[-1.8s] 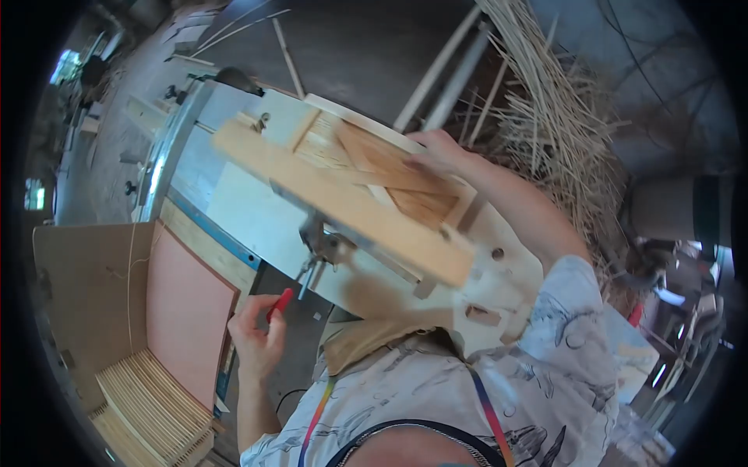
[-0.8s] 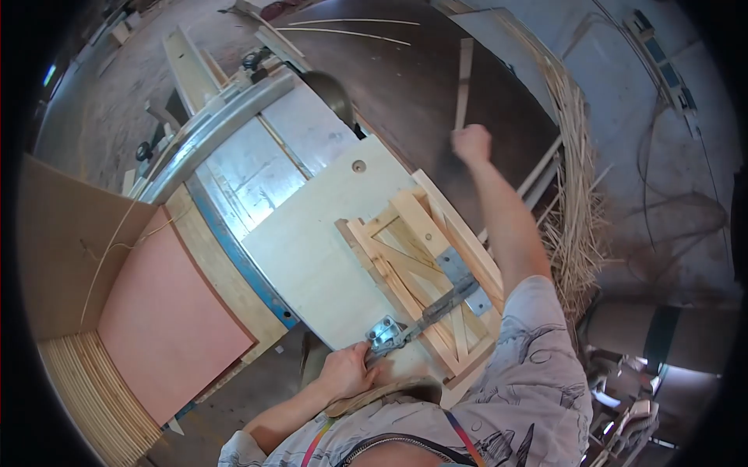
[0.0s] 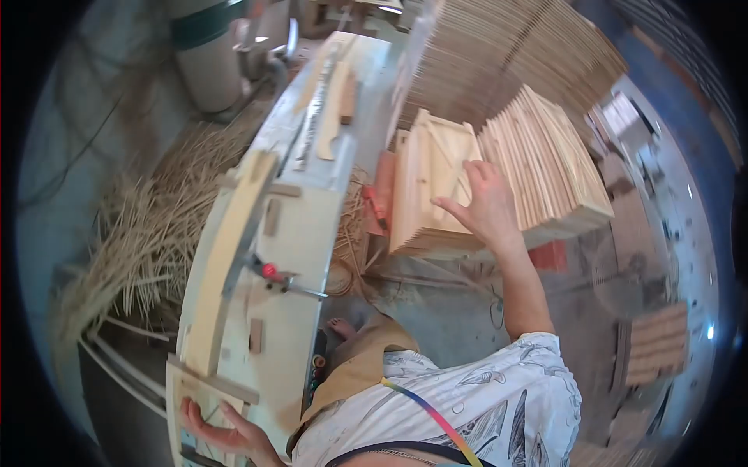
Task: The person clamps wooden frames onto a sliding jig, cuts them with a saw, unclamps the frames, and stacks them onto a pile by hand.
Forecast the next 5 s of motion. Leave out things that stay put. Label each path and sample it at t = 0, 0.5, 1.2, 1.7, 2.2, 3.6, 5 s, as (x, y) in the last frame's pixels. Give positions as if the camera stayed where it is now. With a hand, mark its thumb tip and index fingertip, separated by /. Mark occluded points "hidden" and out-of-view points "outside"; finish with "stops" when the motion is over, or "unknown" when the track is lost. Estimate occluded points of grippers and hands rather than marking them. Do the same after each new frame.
wooden frame panel with X brace: (448, 169) (481, 170) (66, 328) (200, 267) (233, 266) (230, 272) (230, 272)
sliding saw table with plywood jig: (269, 292) (269, 292) (269, 292) (269, 292) (269, 292) (268, 305) (280, 226)
left hand: (222, 407)/(195, 406) (226, 375)/(214, 367) (69, 368)/(65, 352) (174, 277)/(170, 278) (202, 253)/(196, 266) (279, 458)/(299, 458) (322, 215)/(339, 231)
right hand: (443, 197)/(468, 164) (492, 181)/(493, 174) (274, 271)/(286, 251) (270, 269)/(279, 263) (311, 286)/(319, 279) (268, 189)/(295, 180) (368, 60)/(366, 59)

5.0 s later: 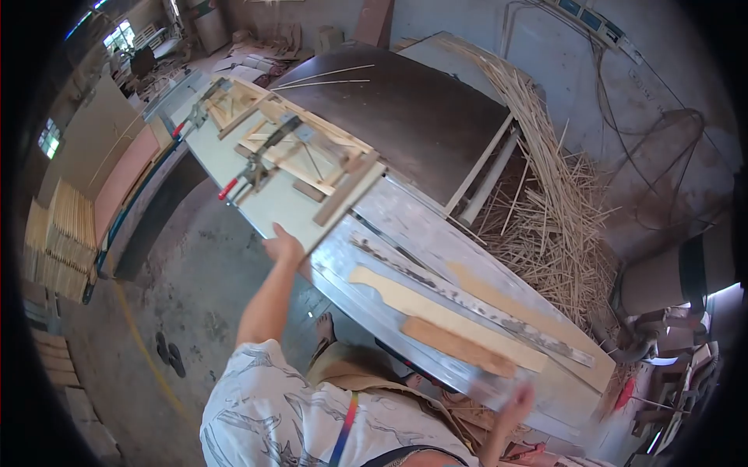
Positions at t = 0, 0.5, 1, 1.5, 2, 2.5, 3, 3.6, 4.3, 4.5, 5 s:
wooden frame panel with X brace: (231, 105) (231, 105) (231, 105) (231, 105) (231, 105) (231, 105) (231, 105) (231, 105) (231, 105) (279, 108) (150, 56)
red-handled toggle clamp with wooden bar: (199, 114) (199, 114) (199, 114) (211, 116) (225, 117) (239, 119) (247, 123) (234, 108) (223, 115) stops
red-handled toggle clamp with wooden bar: (257, 163) (257, 163) (257, 163) (257, 163) (257, 163) (257, 163) (325, 170) (327, 170) hidden hidden hidden
sliding saw table with plywood jig: (298, 187) (293, 188) (292, 184) (354, 204) (334, 224) (374, 226) (393, 256) stops
left hand: (282, 222)/(275, 239) (291, 219)/(286, 239) (288, 218)/(282, 239) (324, 240)/(312, 231) (364, 277)/(354, 288) (224, 127)/(212, 129) (225, 128)/(217, 136) (207, 105)/(206, 120) (183, 123)/(194, 128) (147, 154)/(155, 161) (76, 180)/(74, 183)
right hand: (523, 388)/(529, 387) (548, 399)/(536, 406) (552, 402)/(534, 410) (565, 406)/(550, 417) (605, 408)/(604, 417) (343, 234)/(353, 231) (334, 219)/(339, 225) (313, 227)/(334, 226) (297, 54)/(309, 49) (318, 90)/(330, 87) (156, 24)/(156, 20)

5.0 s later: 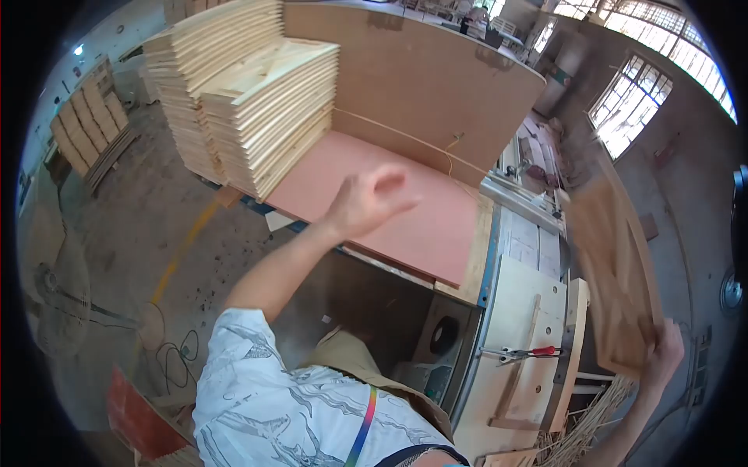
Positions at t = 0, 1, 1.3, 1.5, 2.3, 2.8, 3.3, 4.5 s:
wooden frame panel with X brace: (614, 274) (249, 61) (251, 66) (255, 54) hidden hidden hidden hidden
wooden frame panel with X brace: (511, 459) hidden hidden hidden outside outside (666, 294) (555, 326)
red-handled toggle clamp with wooden bar: (532, 354) (532, 354) (532, 354) (532, 354) (532, 354) (532, 354) (532, 354) (560, 297)
left hand: (420, 202)/(407, 173) (216, 83)/(224, 93) (222, 85)/(220, 99) (222, 103)/(222, 115) (555, 455)/(565, 453) (627, 433)/(633, 428) (635, 219)/(631, 222) (550, 308)/(539, 296)
right hand: (658, 327)/(664, 328) (313, 46)/(314, 53) (315, 45)/(333, 52) (326, 79)/(336, 67) (469, 464)/(463, 466) (556, 466)/outside (680, 323)/(683, 324) (650, 384)/(660, 382)

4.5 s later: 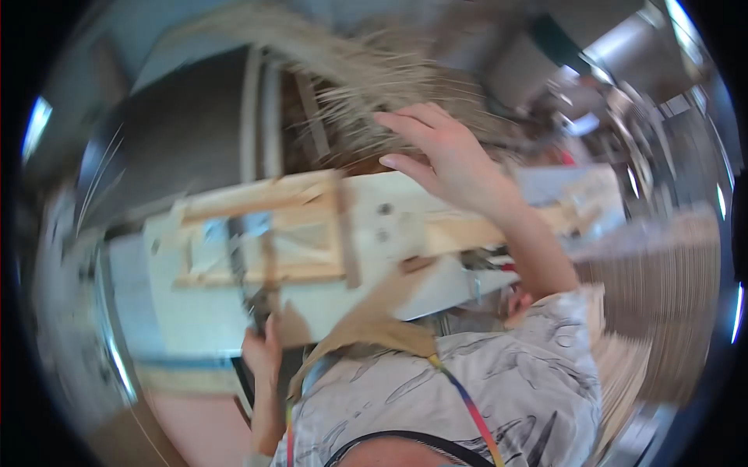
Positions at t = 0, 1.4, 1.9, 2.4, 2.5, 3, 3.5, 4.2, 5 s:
wooden frame panel with X brace: hidden (401, 102) (432, 164) (439, 199) (445, 199) (441, 204) stops
red-handled toggle clamp with wooden bar: (249, 292) (254, 315) stops
red-handled toggle clamp with wooden bar: (485, 259) hidden (494, 248) (486, 238) (475, 242) (486, 256) stops
sliding saw table with plywood jig: (403, 251) (403, 251) (403, 251) (403, 251) (403, 251) (418, 248) (442, 255) (429, 239) (416, 249)
left hand: (277, 319)/(268, 331) (355, 95)/(362, 84) (433, 144)/(421, 140) (452, 168)/(431, 162) (459, 167)/(436, 170) (338, 300)/(339, 317) (277, 335)/(290, 339) (269, 340)/(269, 341) (525, 273)/(511, 281)
right hand: (395, 162)/(390, 122) (537, 291)/(551, 286) (525, 258)/(533, 265) (510, 306)/(517, 308) (495, 304)/(501, 306) (535, 224)/(537, 228) (533, 215)/(545, 230) (519, 215)/(529, 228) (600, 214)/(598, 206)

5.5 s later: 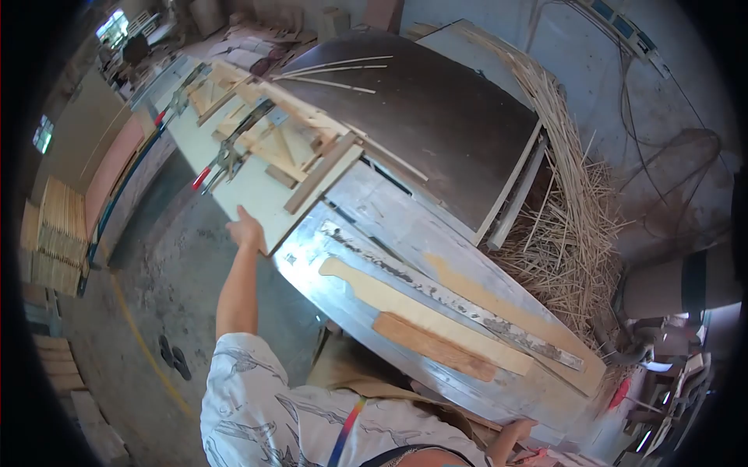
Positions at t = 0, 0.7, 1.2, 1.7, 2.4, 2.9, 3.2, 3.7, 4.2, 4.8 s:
wooden frame panel with X brace: (216, 89) (216, 89) (216, 89) (216, 89) (216, 89) (216, 89) (216, 89) (216, 89) (492, 278) hidden
red-handled toggle clamp with wooden bar: (179, 99) hidden hidden hidden (422, 295) (488, 337) (505, 354) (472, 373) stops
red-handled toggle clamp with wooden bar: (230, 149) (230, 149) (230, 149) (230, 149) (569, 403) (589, 415) (601, 422) (598, 430) stops
sliding saw table with plywood jig: (263, 175) (320, 190) (462, 287) (463, 331) (548, 376) stops
left hand: (246, 204)/(239, 225) (257, 217)/(248, 210) (438, 324)/(428, 302) (415, 353)/(406, 361) (415, 336)/(393, 348) (482, 377)/(460, 386) (497, 390)/(476, 390) (490, 390)/(484, 358) (330, 454)/(319, 434) unknown
right hand: (545, 419)/(528, 428) (537, 416)/(519, 423) (564, 428)/(550, 434) (608, 432)/(606, 439) (549, 423)/(546, 424) (571, 435)/(570, 433) (584, 449)/(592, 442) (642, 425)/(656, 419) (543, 267)/(547, 253) unknown

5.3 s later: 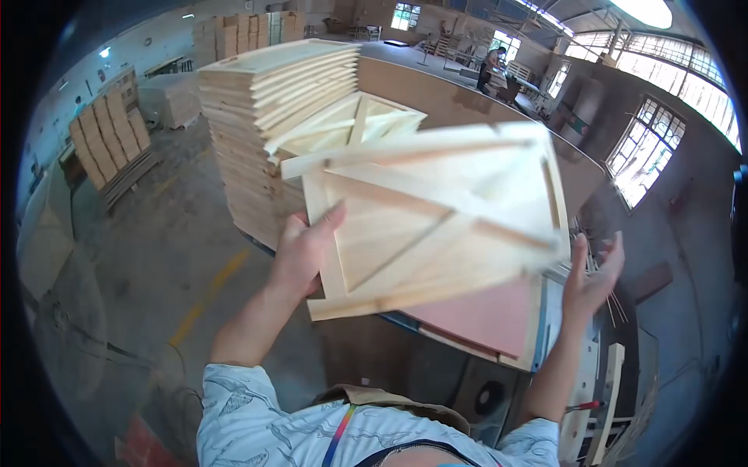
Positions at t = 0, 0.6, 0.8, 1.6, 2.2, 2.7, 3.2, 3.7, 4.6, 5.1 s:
wooden frame panel with X brace: (432, 216) (358, 138) (351, 134) hidden hidden hidden hidden hidden hidden hidden
wooden frame panel with X brace: outside outside outside outside outside hidden (637, 388) (581, 405) (601, 438) (601, 438)
red-handled toggle clamp with wooden bar: (590, 406) (590, 406) (590, 406) (590, 406) (590, 406) (590, 406) (590, 406) (594, 389) hidden hidden
left hand: (349, 203)/(362, 200) (318, 144)/(315, 165) (319, 143)/(313, 166) (599, 354)/(593, 356) outside unknown
right hand: (585, 231)/(617, 224) (412, 118)/(412, 127) (412, 105)/(414, 119) outside outside unknown

